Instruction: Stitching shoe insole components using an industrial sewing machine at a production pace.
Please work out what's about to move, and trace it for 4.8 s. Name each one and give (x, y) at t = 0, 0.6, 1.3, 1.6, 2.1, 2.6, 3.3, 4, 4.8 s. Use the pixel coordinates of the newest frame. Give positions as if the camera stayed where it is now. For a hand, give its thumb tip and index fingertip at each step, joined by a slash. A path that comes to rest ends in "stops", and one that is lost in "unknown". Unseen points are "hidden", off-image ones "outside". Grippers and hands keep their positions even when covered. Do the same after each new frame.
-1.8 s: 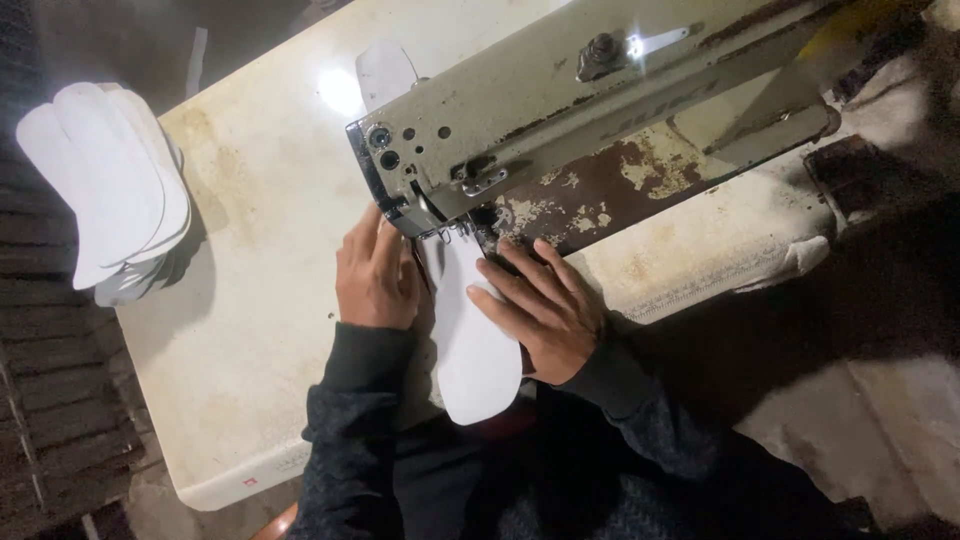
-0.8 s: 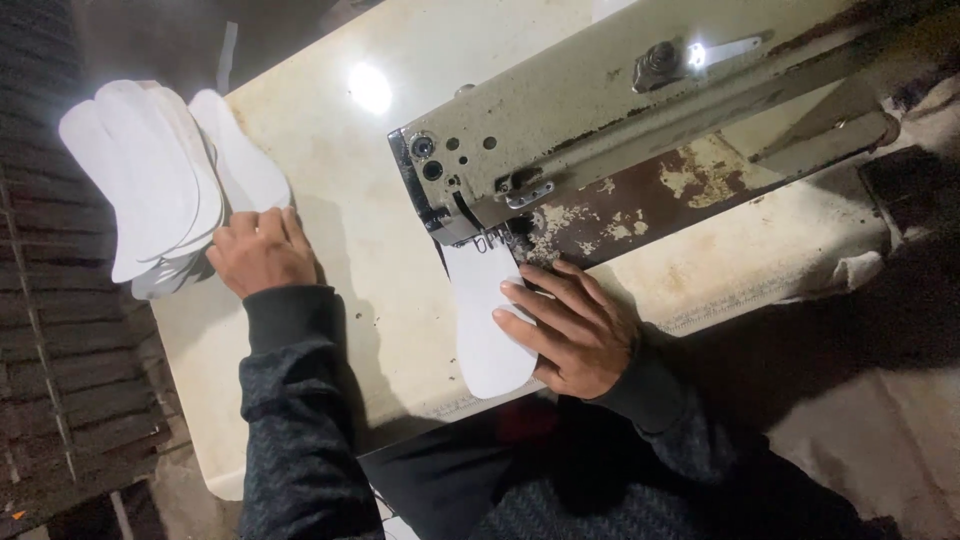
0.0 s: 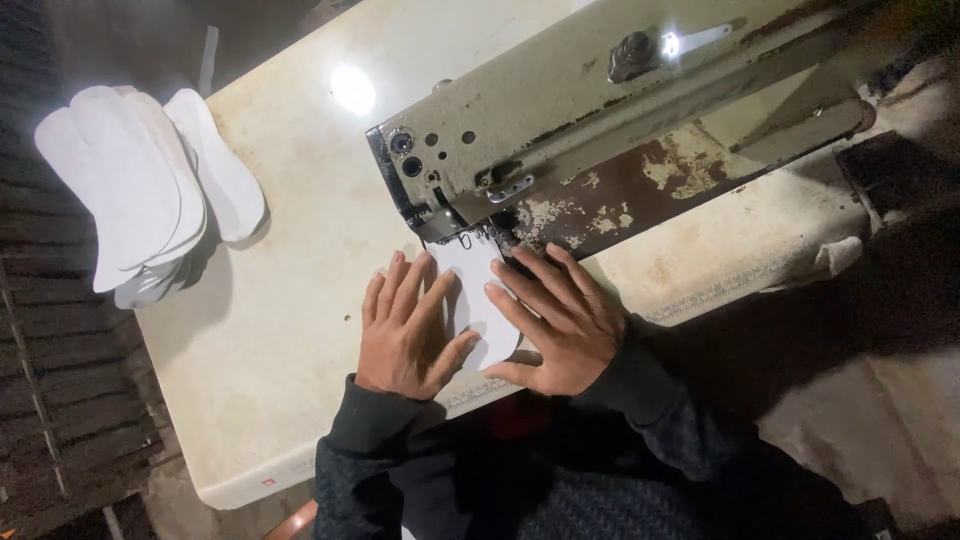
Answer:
white shoe insole: (471, 279) (467, 274) (465, 262) (462, 253) (452, 245) (446, 236) (425, 201) (400, 203) (385, 243)
left hand: (478, 339)/(453, 272) (478, 332)/(450, 261) (474, 322)/(447, 256) (469, 311)/(447, 241) (463, 297)/(441, 224) (460, 283)/(435, 214) (457, 265)/(428, 205) (458, 261)/(427, 227) (451, 267)/(424, 232)
right hand: (482, 375)/(486, 288) (482, 356)/(493, 276) (483, 345)/(496, 275) (484, 336)/(505, 269) stops

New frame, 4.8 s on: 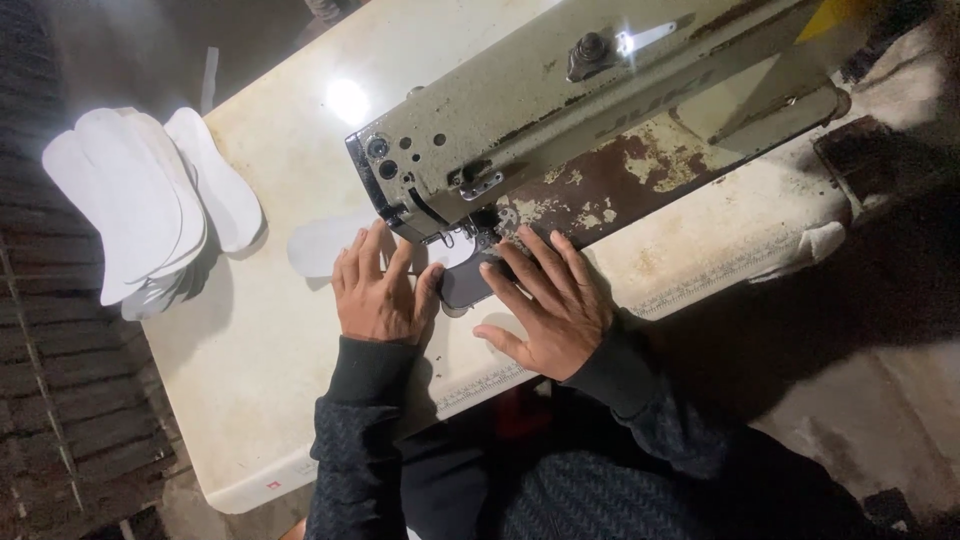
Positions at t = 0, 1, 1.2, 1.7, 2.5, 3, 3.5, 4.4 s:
white shoe insole: (375, 247) (418, 310) (435, 313) (463, 307) (457, 296) (455, 285) (456, 268) (443, 238)
left hand: (441, 268)/(413, 235) (455, 334)/(441, 294) (464, 353)/(453, 312) (501, 387)/(485, 337) (515, 373)/(483, 321) (517, 352)/(481, 304) (507, 341)/(450, 276) (484, 316)/(435, 252)
right hand: (475, 330)/(484, 271) (476, 332)/(484, 273) (475, 330)/(489, 271) (478, 325)/(487, 268) (488, 314)/(489, 267) stops

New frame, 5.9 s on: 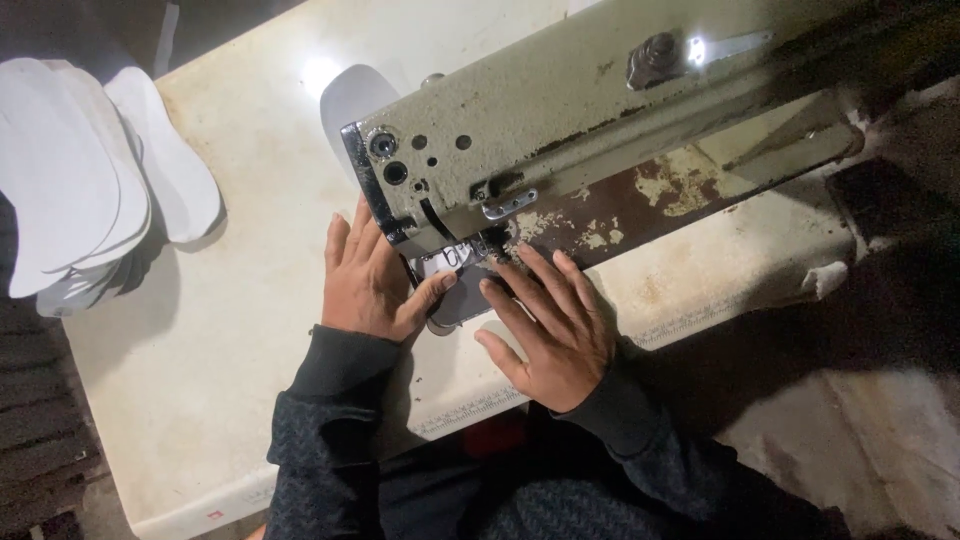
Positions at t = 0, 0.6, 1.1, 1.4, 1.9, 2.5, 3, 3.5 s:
white shoe insole: (398, 180) (361, 238) (374, 302) (393, 323) (465, 318) (453, 303) (442, 289) (433, 278)
left hand: (456, 282)/(416, 210) (456, 309)/(415, 262) (452, 331)/(410, 286) (464, 354)/(430, 306) (533, 425)/(506, 373) (263, 515)/(237, 507) unknown
right hand: (478, 331)/(484, 288) (480, 331)/(486, 288) (478, 332)/(484, 285) (480, 332)/(489, 285) (486, 331)/(484, 287) (480, 344)/(476, 305) (461, 409)/(461, 326) (454, 390)/(458, 322)

